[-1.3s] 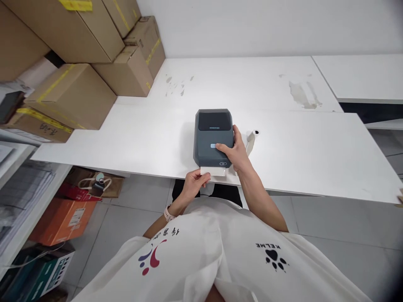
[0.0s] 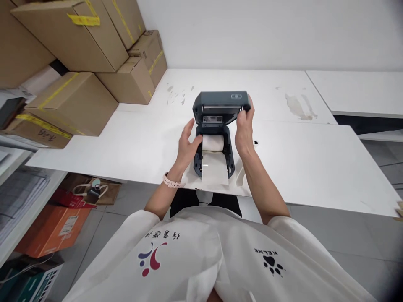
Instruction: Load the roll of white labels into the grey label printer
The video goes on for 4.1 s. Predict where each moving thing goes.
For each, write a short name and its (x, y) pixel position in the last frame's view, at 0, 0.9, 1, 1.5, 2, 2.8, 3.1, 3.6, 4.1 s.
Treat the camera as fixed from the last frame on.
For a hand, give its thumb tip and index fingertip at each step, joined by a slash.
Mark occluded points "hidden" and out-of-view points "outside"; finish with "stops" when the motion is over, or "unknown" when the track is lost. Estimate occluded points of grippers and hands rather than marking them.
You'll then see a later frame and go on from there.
grey label printer: (217, 132) (214, 124) stops
large white label roll: (213, 143) (212, 142) (213, 143) (252, 117) (246, 124) stops
small white label roll: (256, 143) (256, 143) (256, 143) (256, 143) (254, 145) (211, 148) stops
left hand: (202, 135)/(194, 120) (200, 149)/(193, 129) (200, 150)/(193, 130) (200, 149)/(192, 129) (200, 149)/(192, 130) (204, 148)/(196, 133) (207, 147)/(197, 134) (210, 155)/(194, 139) (211, 174)/(194, 155)
right hand: (242, 113)/(249, 93) (210, 153)/(202, 137) (217, 154)/(204, 136) (247, 125)/(250, 109) (254, 151)/(251, 141) (210, 151)/(205, 144) (210, 176)/(206, 165) (219, 166)/(217, 150) (263, 62)/(229, 71)

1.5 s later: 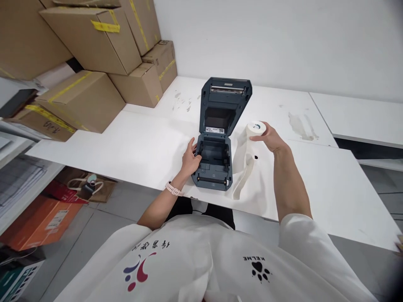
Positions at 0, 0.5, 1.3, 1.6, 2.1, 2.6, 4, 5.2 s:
grey label printer: (217, 136) (218, 135) (216, 134) (217, 135) (217, 134) (215, 136) (214, 158) (218, 136)
large white label roll: (254, 132) (247, 138) stops
small white label roll: (253, 160) (254, 160) (211, 157) stops
left hand: (200, 157)/(194, 137) (200, 157)/(195, 138) (204, 156)/(198, 140) (207, 156)/(199, 142) (210, 164)/(195, 147) (209, 184)/(193, 162) (211, 190)/(208, 202) (206, 155)/(198, 138)
right hand: (249, 139)/(253, 123) (253, 166)/(252, 155) (210, 160)/(206, 153) (207, 186)/(204, 174) (217, 178)/(217, 161) (269, 84)/(236, 87) (224, 172)/(232, 158) (232, 122)/(247, 102)

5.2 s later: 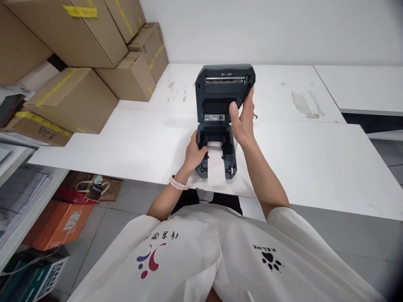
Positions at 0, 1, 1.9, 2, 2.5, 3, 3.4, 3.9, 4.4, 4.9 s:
grey label printer: (218, 123) (217, 122) (217, 124) (217, 123) (216, 122) (217, 122) (217, 122) (217, 126) (215, 147) (215, 145)
large white label roll: (248, 123) (248, 123) (266, 114) (255, 119) (213, 139) stops
small white label roll: (215, 145) (258, 139) (253, 140) stops
left hand: (207, 145)/(198, 128) (200, 148)/(195, 126) (201, 149)/(196, 128) (201, 149)/(196, 128) (200, 150)/(198, 128) (200, 148)/(199, 131) (208, 152)/(196, 136) (208, 169)/(192, 151) (205, 156)/(197, 143) (206, 164)/(192, 146)
right hand: (231, 106)/(247, 82) (257, 145)/(257, 136) (254, 110)/(248, 107) unknown

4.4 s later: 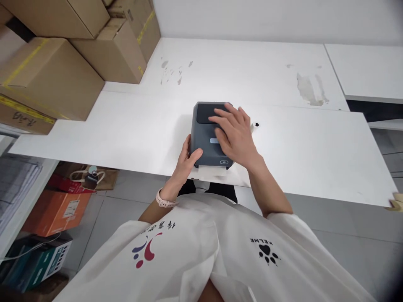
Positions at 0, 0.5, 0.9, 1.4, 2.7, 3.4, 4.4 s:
grey label printer: (212, 136) (212, 134) (212, 137) (213, 140) (214, 136) (214, 108) (214, 111)
large white label roll: (211, 131) (211, 131) (211, 131) (211, 131) (211, 131) (211, 131) (265, 87)
left hand: (201, 147)/(192, 132) (201, 155)/(187, 135) (201, 170)/(199, 178) (209, 172)/(207, 180) (181, 156)/(190, 142) (197, 137)/(194, 128) (195, 138)/(195, 130)
right hand: (216, 129)/(206, 122) (207, 128)/(204, 117) (209, 127)/(204, 116) (214, 140)/(218, 117) (240, 155)/(239, 136) (242, 39)/outside (254, 103)/(263, 72)

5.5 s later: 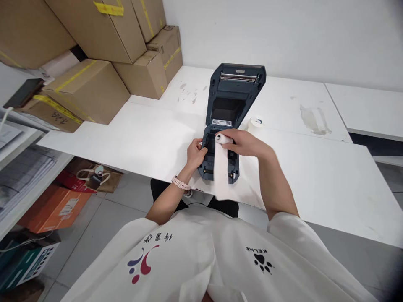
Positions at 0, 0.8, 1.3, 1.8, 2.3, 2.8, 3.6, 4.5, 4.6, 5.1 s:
grey label printer: (224, 128) (225, 127) (225, 126) (224, 126) (220, 150) (222, 149) (221, 148) (221, 148) (221, 149) (222, 151)
small white label roll: (222, 139) (218, 149) stops
left hand: (205, 150)/(204, 142) (210, 149)/(205, 138) (212, 148)/(204, 139) (216, 164)/(200, 149) (199, 174)/(199, 171) (221, 183)/(220, 192) (219, 184)/(218, 193) (219, 184)/(220, 190) (220, 184)/(220, 191) (186, 167)/(194, 164)
right hand: (224, 145)/(217, 138) (217, 177)/(210, 168) (214, 182)/(212, 168) unknown

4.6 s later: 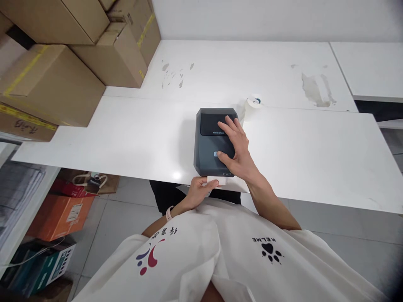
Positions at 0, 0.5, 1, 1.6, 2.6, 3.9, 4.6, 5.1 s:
grey label printer: (216, 143) (218, 145) (220, 132) (217, 114) (217, 116) stops
large white label roll: (253, 107) (253, 107) (253, 107) (253, 107) (253, 107) (213, 135) (215, 135) (215, 138)
small white label roll: (214, 141) (214, 141) (214, 141) (214, 138) (261, 141) stops
left hand: (219, 181)/(220, 186) (180, 169)/(189, 162) (205, 142)/(196, 127) (200, 145)/(201, 116) (202, 145)/(193, 118) (203, 146)/(193, 120) (204, 141)/(192, 125) (212, 170)/(193, 150)
right hand: (219, 153)/(217, 125) (230, 156)/(246, 132) (260, 120)/(252, 98) (217, 135)/(211, 132) (266, 128)/(266, 113) (212, 145)/(207, 129) (207, 173)/(201, 160) (291, 21)/(258, 21)

